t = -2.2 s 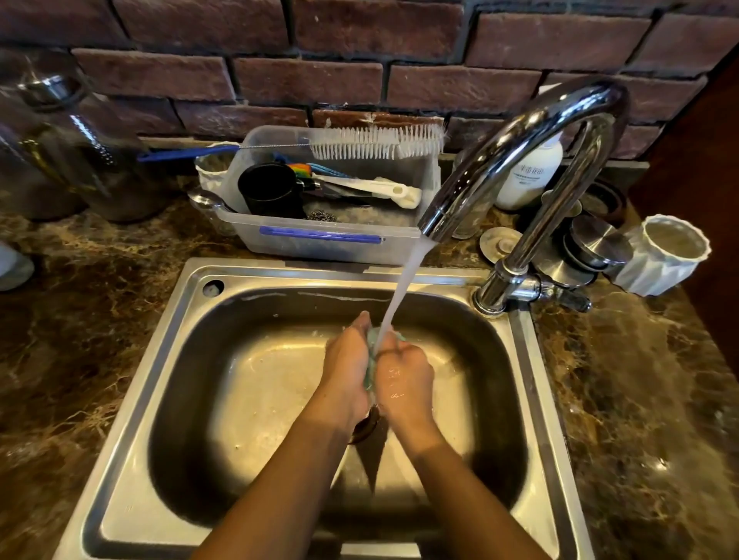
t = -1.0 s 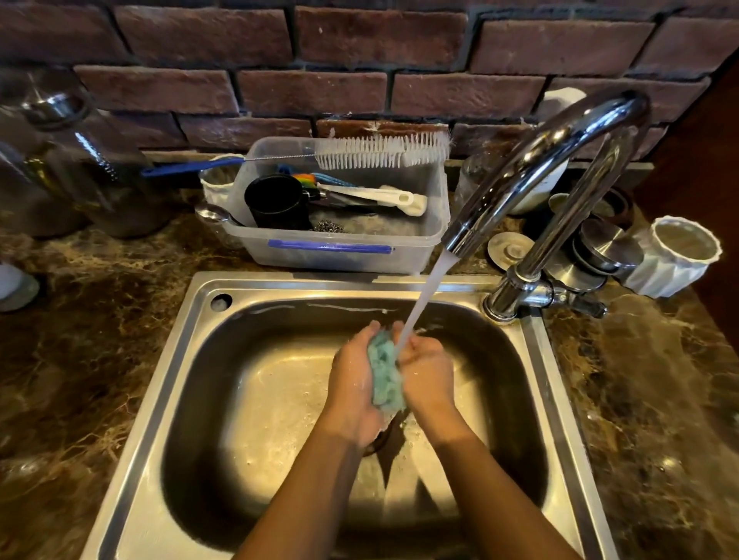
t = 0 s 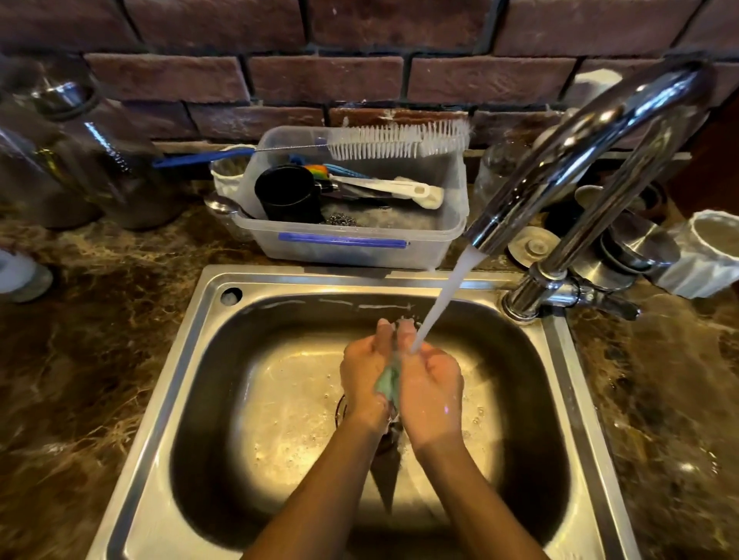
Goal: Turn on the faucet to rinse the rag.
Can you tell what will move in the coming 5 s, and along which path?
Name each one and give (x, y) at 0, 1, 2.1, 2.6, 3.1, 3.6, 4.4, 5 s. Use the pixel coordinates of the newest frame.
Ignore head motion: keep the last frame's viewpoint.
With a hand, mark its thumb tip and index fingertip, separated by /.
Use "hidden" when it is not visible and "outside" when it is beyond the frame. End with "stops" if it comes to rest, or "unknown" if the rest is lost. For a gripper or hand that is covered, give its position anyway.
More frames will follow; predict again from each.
green and pink rag: (388, 381) hidden hidden (402, 385) (402, 377) (402, 369) (410, 362) (400, 369)
left hand: (390, 319)/(410, 342) (392, 313)/(413, 331) (396, 326)/(413, 340) (401, 333)/(423, 344) (395, 321)/(413, 331) (413, 311)/(429, 336) (393, 314)/(416, 335) (395, 328)/(418, 339)
right hand: (401, 326)/(380, 352) (402, 318)/(376, 339) (393, 333)/(370, 362) (413, 323)/(392, 349) (399, 329)/(379, 348) (399, 330)/(373, 346) (415, 322)/(392, 344) (407, 322)/(397, 343)

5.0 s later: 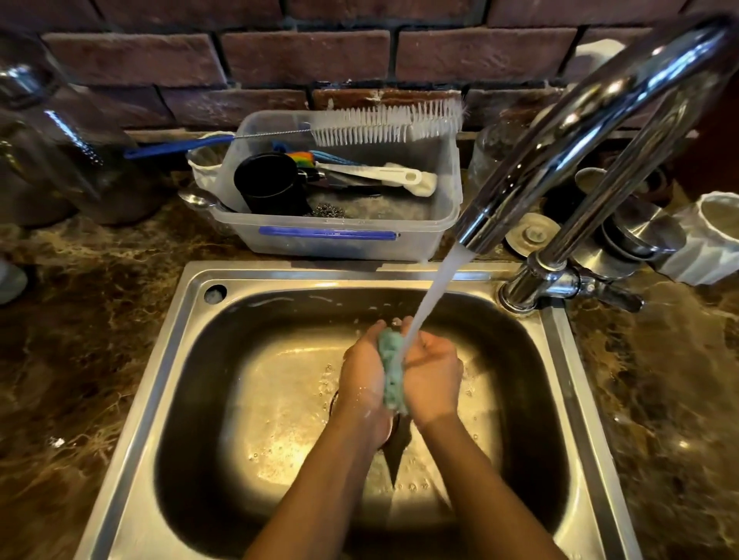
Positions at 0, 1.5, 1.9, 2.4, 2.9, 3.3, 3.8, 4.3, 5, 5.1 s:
green and pink rag: (393, 367) (386, 375) (373, 346) (392, 371) (397, 359) (387, 366) (392, 351) (392, 352) (383, 357) (386, 355)
left hand: (386, 324)/(411, 335) (360, 308)/(385, 331) (363, 310)/(387, 324) (384, 317)/(407, 331) (387, 300)/(407, 320) (382, 323)/(407, 330) (376, 300)/(398, 325) (384, 307)/(410, 325) (368, 297)/(383, 310) (372, 301)/(393, 320)
right hand: (399, 318)/(388, 341) (406, 308)/(402, 345) (382, 312)/(358, 337) (398, 323)/(381, 347) (408, 331)/(383, 348) (390, 314)/(377, 345) (388, 327)/(374, 358) (382, 315)/(377, 354) (390, 309)/(377, 351) (388, 313)/(368, 338)

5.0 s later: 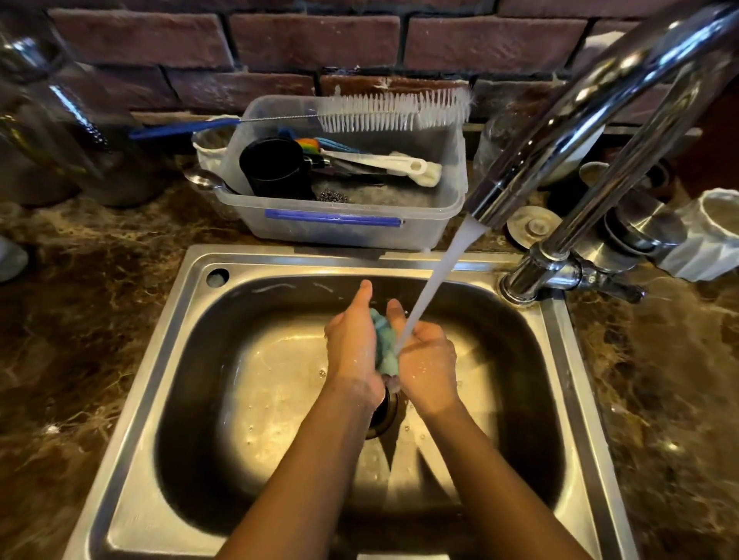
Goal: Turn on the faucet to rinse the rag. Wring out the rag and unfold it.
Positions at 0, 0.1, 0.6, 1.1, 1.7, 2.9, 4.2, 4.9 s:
green and pink rag: (385, 343) (387, 341) (399, 332) (405, 359) (397, 363) (374, 327) (372, 352) (382, 351)
left hand: (371, 283)/(385, 297) (375, 288)/(395, 307) (398, 295)/(417, 310) (402, 282)/(418, 313) (378, 322)/(417, 332) (378, 312)/(403, 323) (367, 330)/(400, 331) (373, 331)/(387, 326)
right hand: (393, 296)/(379, 336) (391, 299)/(370, 324) (399, 299)/(382, 324) (419, 303)/(402, 315) (397, 273)/(383, 296) (378, 310)/(365, 329) (387, 333)/(374, 345) (569, 298)/(580, 266)

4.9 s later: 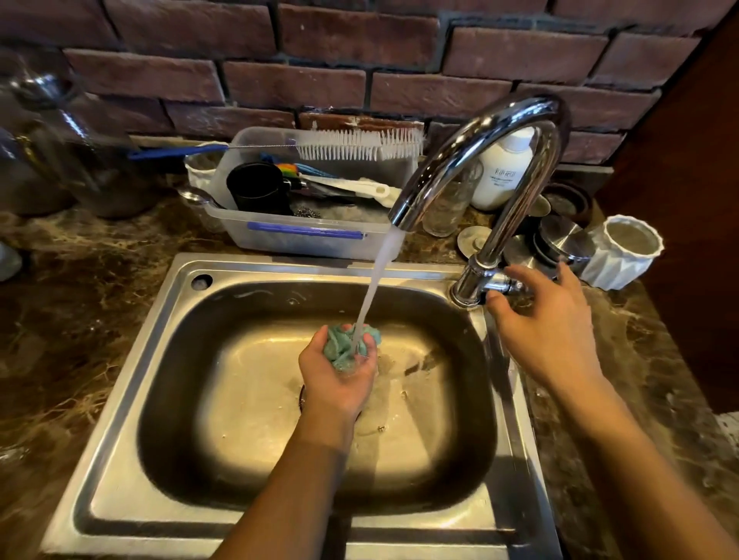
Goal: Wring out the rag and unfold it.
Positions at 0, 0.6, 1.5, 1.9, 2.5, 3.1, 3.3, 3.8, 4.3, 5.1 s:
green and pink rag: (346, 345) (363, 341) (226, 346) (254, 316) (287, 362) (326, 377) (319, 363) (309, 354) (325, 348) hidden
left hand: (339, 328)/(351, 324) (340, 303)/(371, 309) (232, 345)/(243, 351) (221, 318)/(285, 335) (301, 373)/(313, 369) (305, 386)/(305, 378) (319, 379)/(321, 374) (292, 369)/(305, 350) (322, 371)/(330, 342) (315, 326)/(300, 325)
right hand: (492, 296)/(503, 272) (433, 318)/(450, 288) (117, 303)/(137, 301) (239, 227)/(255, 226) (284, 404)/(296, 320) (315, 419)/(304, 385) (279, 412)/(270, 368) (288, 392)/(307, 369) (333, 372)/(323, 347) (304, 333)/(312, 316)

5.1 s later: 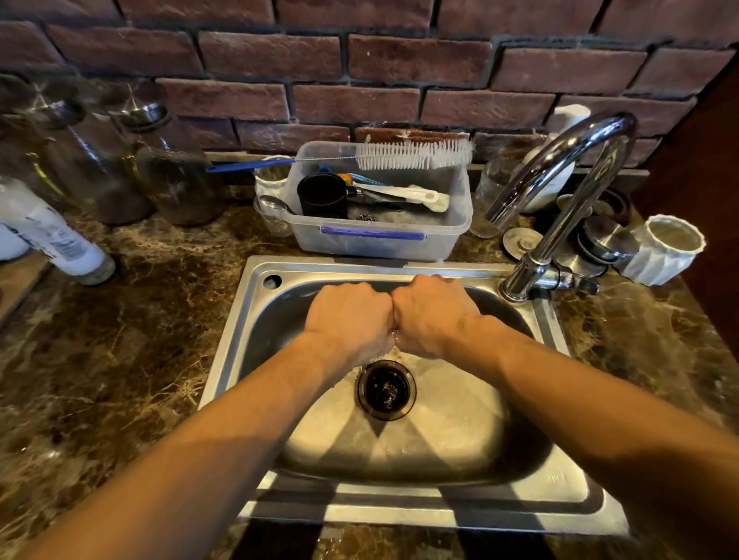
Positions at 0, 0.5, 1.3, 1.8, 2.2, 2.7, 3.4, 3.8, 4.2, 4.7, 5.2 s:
green and pink rag: hidden hidden (392, 313) (404, 325) (451, 334) hidden hidden hidden (429, 346) (414, 326) hidden
left hand: (394, 316)/(378, 317) (403, 315)/(384, 318) (383, 317)/(397, 329) (404, 340)/(399, 337) (420, 326)/(451, 308) (408, 311)/(407, 302) (442, 335)/(413, 320) (445, 347)/(418, 344) (434, 318)/(412, 308) (412, 322)/(404, 315) (445, 375)/(431, 357)
right hand: (385, 323)/(388, 309) (382, 322)/(389, 310) (410, 305)/(411, 295) (422, 334)/(414, 309) (437, 366)/(404, 408) (394, 339)/(404, 341) (404, 291)/(415, 287) (404, 304)/(418, 299) (412, 331)/(389, 363) (401, 335)/(427, 339) (407, 327)/(421, 313)

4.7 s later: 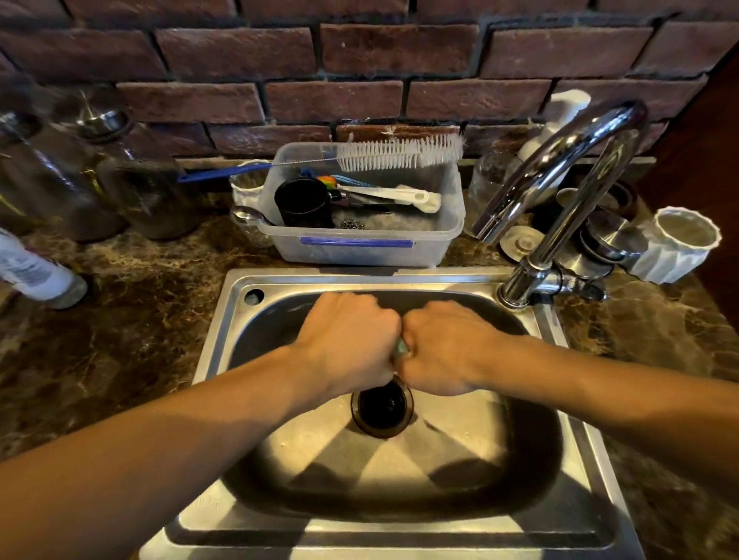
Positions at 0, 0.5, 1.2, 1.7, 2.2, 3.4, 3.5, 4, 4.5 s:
green and pink rag: (401, 349) hidden hidden hidden (405, 331) hidden hidden hidden hidden
left hand: (398, 344)/(390, 334) (435, 405)/(417, 390) (395, 328)/(380, 328) (408, 396)/(398, 398) (420, 364)/(406, 361) unknown
right hand: (387, 359)/(414, 365) (393, 350)/(408, 333) (355, 408)/(396, 405) (395, 377)/(409, 357) (408, 350)/(419, 344) unknown

